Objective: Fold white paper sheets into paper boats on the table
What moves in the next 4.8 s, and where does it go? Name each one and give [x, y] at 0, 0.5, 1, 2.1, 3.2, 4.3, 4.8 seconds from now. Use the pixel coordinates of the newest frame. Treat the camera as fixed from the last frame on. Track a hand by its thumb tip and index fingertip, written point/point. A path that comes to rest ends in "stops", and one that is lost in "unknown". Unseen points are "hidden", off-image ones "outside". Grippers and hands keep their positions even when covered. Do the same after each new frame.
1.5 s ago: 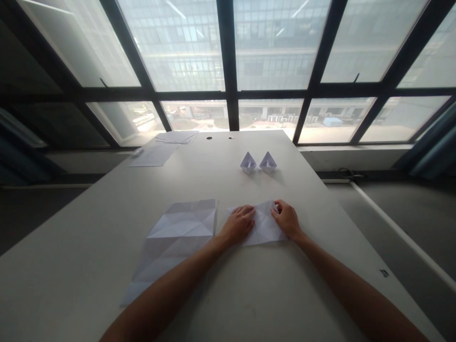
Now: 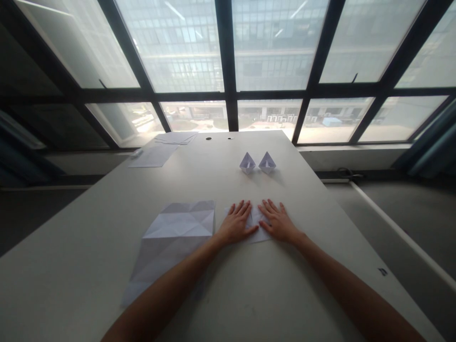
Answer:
left hand: [258, 227]/[253, 205] [258, 228]/[259, 210] [258, 228]/[259, 212] [258, 232]/[265, 219] [258, 234]/[265, 221] [254, 222]/[253, 205] [249, 215]/[249, 203]
right hand: [261, 222]/[258, 205] [269, 211]/[267, 200] [273, 211]/[271, 200] [275, 213]/[270, 201] [276, 220]/[274, 204] [260, 222]/[252, 212] [257, 225]/[249, 214]

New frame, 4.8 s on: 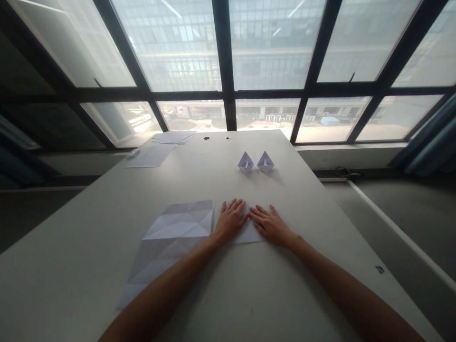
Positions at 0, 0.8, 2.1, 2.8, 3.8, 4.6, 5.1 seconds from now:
white folded paper sheet: [249, 225] [252, 221] [258, 224] [255, 222] [259, 225] [257, 218] [257, 217]
left hand: [248, 215]/[247, 203] [250, 213]/[254, 206] [251, 223]/[261, 220] [256, 228]/[249, 206] [259, 236]/[264, 217] [260, 238]/[262, 211] [259, 236]/[262, 212]
right hand: [256, 224]/[247, 214] [260, 220]/[253, 208] [262, 218]/[255, 211] [261, 218]/[254, 206] [263, 216]/[257, 206] stops

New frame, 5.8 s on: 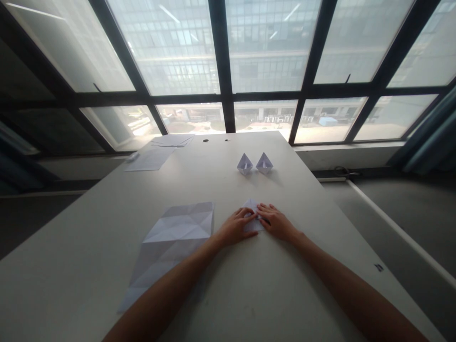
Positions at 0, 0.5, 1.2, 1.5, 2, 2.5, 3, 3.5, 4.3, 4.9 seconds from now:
left hand: [257, 234]/[261, 215] [258, 232]/[260, 217] [254, 220]/[254, 220] [246, 214]/[248, 210] [254, 224]/[259, 213] [255, 227]/[258, 210] [257, 229]/[260, 213] [253, 226]/[260, 214] [248, 218]/[239, 204] [244, 217]/[255, 212]
right hand: [261, 220]/[254, 211] [259, 231]/[252, 212] [262, 216]/[258, 218] [267, 211]/[262, 207] [262, 218]/[255, 215] [257, 225]/[254, 210] [268, 215]/[270, 199] [261, 219]/[257, 206] [267, 213]/[269, 200] [270, 214]/[262, 201]

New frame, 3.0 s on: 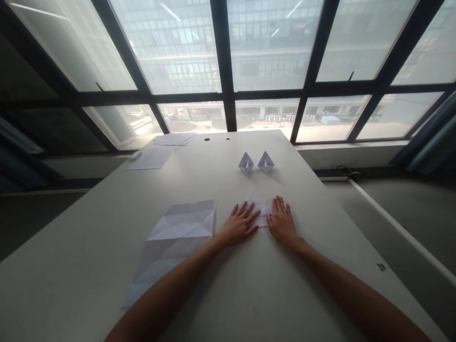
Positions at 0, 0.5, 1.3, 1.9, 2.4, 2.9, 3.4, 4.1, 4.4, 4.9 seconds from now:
white folded paper sheet: [258, 213] [256, 212] [255, 211] [258, 211] [256, 211] [255, 209] [256, 206] stops
left hand: [258, 227]/[261, 212] [254, 225]/[262, 213] [249, 217]/[241, 203] [245, 216]/[256, 211] [254, 223]/[255, 207] [255, 223]/[256, 212] [243, 209]/[250, 207] [254, 222]/[257, 209] stops
right hand: [269, 214]/[272, 198] [262, 218]/[258, 205] [268, 211]/[270, 199] [272, 213]/[263, 200] [260, 224]/[255, 207] [259, 221]/[255, 211] [271, 209]/[262, 206] [275, 213]/[262, 205] [282, 208]/[275, 197] [252, 225]/[253, 208]

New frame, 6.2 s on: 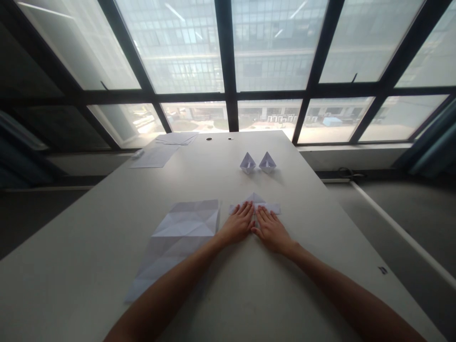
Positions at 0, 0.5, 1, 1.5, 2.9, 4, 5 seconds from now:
left hand: [254, 222]/[256, 207] [243, 212]/[232, 201] [245, 214]/[247, 205] [246, 213]/[249, 213] [243, 214]/[244, 213] [246, 209]/[245, 208] [239, 203]/[238, 201]
right hand: [252, 229]/[256, 211] [260, 222]/[272, 208] [271, 211]/[272, 206] [270, 210]/[270, 201] [269, 212]/[268, 210] [270, 208]/[269, 211] [271, 208]/[269, 211]

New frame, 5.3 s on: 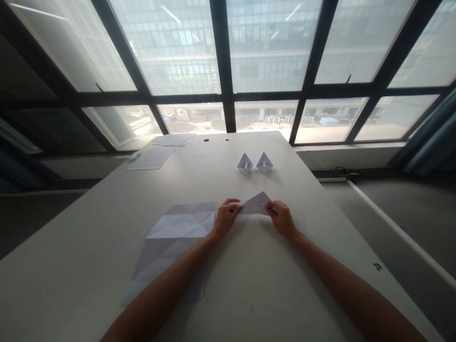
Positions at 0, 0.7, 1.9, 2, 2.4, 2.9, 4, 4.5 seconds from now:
white folded paper sheet: [257, 204] [258, 204] [252, 196] [252, 196] [252, 196] [254, 197] [254, 198] [258, 200]
right hand: [268, 208]/[267, 211] [269, 208]/[267, 197] [277, 201]/[276, 201] [277, 201]/[276, 202] [275, 203]/[273, 203] [277, 200]/[278, 196] [273, 200]/[273, 201] [279, 199]/[279, 195]

